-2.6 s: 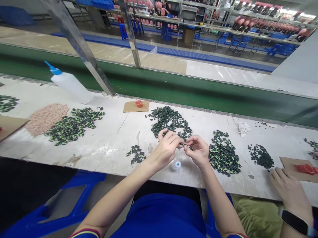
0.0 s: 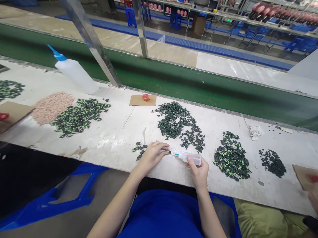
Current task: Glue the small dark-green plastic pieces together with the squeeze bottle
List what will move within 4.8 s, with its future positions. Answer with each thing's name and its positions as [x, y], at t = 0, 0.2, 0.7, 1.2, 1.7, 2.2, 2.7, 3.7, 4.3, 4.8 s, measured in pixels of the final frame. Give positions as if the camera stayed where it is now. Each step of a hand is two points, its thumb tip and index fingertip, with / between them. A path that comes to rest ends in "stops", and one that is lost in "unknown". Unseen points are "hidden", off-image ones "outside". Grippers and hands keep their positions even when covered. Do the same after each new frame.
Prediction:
small squeeze bottle with blue tip: [191, 158] [188, 157] [186, 156] [186, 156] [187, 158] [191, 157] [181, 163] stops
small dark-green and lime plastic piece: [169, 152] [169, 152] [169, 152] [169, 152] [170, 152] [170, 152] [171, 150] [180, 142] [182, 143] [183, 143]
left hand: [168, 152]/[169, 148] [168, 151]/[169, 149] [168, 152]/[169, 149] [168, 152]/[169, 149] [168, 152]/[169, 150] [168, 151]/[170, 149] [168, 150]/[171, 151] [178, 143]/[181, 142] [180, 143]/[184, 142] [182, 143]/[185, 142]
right hand: [187, 156]/[188, 160] [185, 155]/[186, 159] [184, 155]/[183, 159] [184, 154]/[184, 159] [184, 155]/[185, 160] [189, 155]/[189, 157] [174, 171]/[185, 154] [192, 142]/[187, 142] [185, 142]/[182, 143] [185, 144]/[183, 142]

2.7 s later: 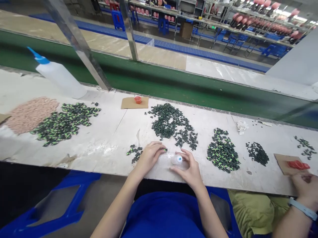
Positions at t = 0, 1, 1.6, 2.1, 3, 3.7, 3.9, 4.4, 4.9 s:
small squeeze bottle with blue tip: [177, 160] [177, 159] [177, 159] [177, 159] [177, 159] [177, 159] [177, 159] [180, 160] [186, 154]
small dark-green and lime plastic piece: [166, 149] [174, 141] [177, 141] [178, 141] [184, 142] [223, 141] hidden hidden hidden
left hand: [163, 150]/[167, 150] [172, 142]/[175, 140] [175, 141]/[178, 140] [177, 141]/[180, 140] [179, 140]/[184, 142] [141, 139]/[148, 135] [132, 144]/[139, 144] [156, 147]/[160, 150] [162, 154]/[163, 153]
right hand: [171, 169]/[180, 151] [186, 139]/[181, 141] [179, 140]/[176, 141] [180, 142]/[177, 140] [182, 143]/[185, 139] [223, 140]/[221, 139] [210, 146]/[214, 139] [175, 165]/[179, 160] [184, 153]/[184, 156]

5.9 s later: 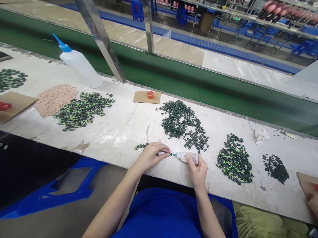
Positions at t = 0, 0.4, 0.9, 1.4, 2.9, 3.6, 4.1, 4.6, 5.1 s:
small squeeze bottle with blue tip: [188, 157] [189, 157] [189, 158] [186, 166] stops
small dark-green and lime plastic piece: [170, 155] [170, 154] [170, 155] [170, 154] [185, 150] [191, 148] [192, 149] [193, 150] hidden
left hand: [169, 154]/[170, 153] [169, 154]/[170, 153] [169, 154]/[170, 154] [169, 155]/[172, 152] [182, 150]/[186, 150] [189, 150]/[192, 148] [189, 147]/[193, 151] [191, 149]/[196, 150] [148, 138]/[152, 137]
right hand: [188, 155]/[187, 161] [189, 155]/[189, 161] [188, 155]/[189, 161] [180, 169]/[191, 166] [186, 151]/[185, 150] [191, 150]/[193, 145] [191, 151]/[193, 146] [192, 150]/[193, 147] [225, 154]/[227, 149]

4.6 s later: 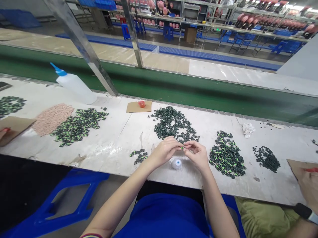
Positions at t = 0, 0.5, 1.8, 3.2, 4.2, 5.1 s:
small squeeze bottle with blue tip: [176, 163] [176, 163] [183, 156] [182, 155] [179, 161] [178, 167]
left hand: [180, 148]/[185, 148] [141, 143]/[145, 142] [166, 157]/[166, 154] [165, 157]/[166, 156] [165, 157]/[168, 156] [166, 155]/[169, 154]
right hand: [182, 148]/[183, 145] [213, 149]/[215, 144] [183, 155]/[182, 160] [183, 154]/[182, 158] [176, 168]/[182, 159] [187, 149]/[185, 150]

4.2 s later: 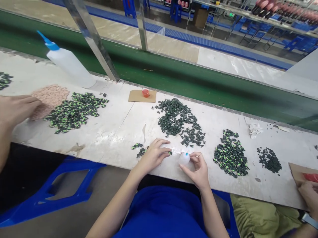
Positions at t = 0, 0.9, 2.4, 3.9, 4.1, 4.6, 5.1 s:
small squeeze bottle with blue tip: [184, 159] [183, 164] [183, 164] [183, 164] [183, 164] [189, 165] [200, 158]
small dark-green and lime plastic piece: [170, 153] [173, 150] [187, 145] [233, 148] hidden hidden hidden
left hand: [170, 153]/[172, 152] [171, 151]/[174, 150] [187, 147]/[189, 145] [152, 139]/[157, 137] [149, 146]/[153, 147] [166, 152]/[169, 153] [169, 155]/[171, 152]
right hand: [180, 165]/[188, 156] [192, 146]/[189, 147] [189, 148]/[188, 142] [232, 148]/[230, 145] [218, 154]/[223, 146] [182, 168]/[187, 163] [200, 157]/[197, 157]

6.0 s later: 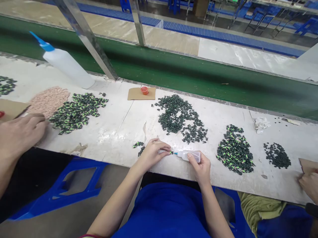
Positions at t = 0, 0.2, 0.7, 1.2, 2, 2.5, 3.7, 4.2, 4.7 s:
small squeeze bottle with blue tip: [189, 155] [189, 155] [190, 155] [190, 156] [190, 167] stops
small dark-green and lime plastic piece: [172, 153] [171, 153] [172, 153] [171, 153] [172, 153] [172, 148] [191, 142] [194, 141] [197, 143]
left hand: [171, 152]/[171, 150] [171, 152]/[171, 151] [171, 152]/[171, 151] [171, 153]/[171, 151] [169, 152]/[172, 153] [169, 149]/[172, 148] [190, 144]/[192, 143] [191, 144]/[195, 142] [193, 142]/[198, 143]
right hand: [188, 153]/[188, 157] [189, 153]/[188, 158] [190, 153]/[189, 159] [190, 153]/[190, 160] [191, 188]/[197, 149] [203, 143]/[198, 144] [192, 142]/[193, 146] [196, 145]/[193, 138] [197, 146]/[196, 139]

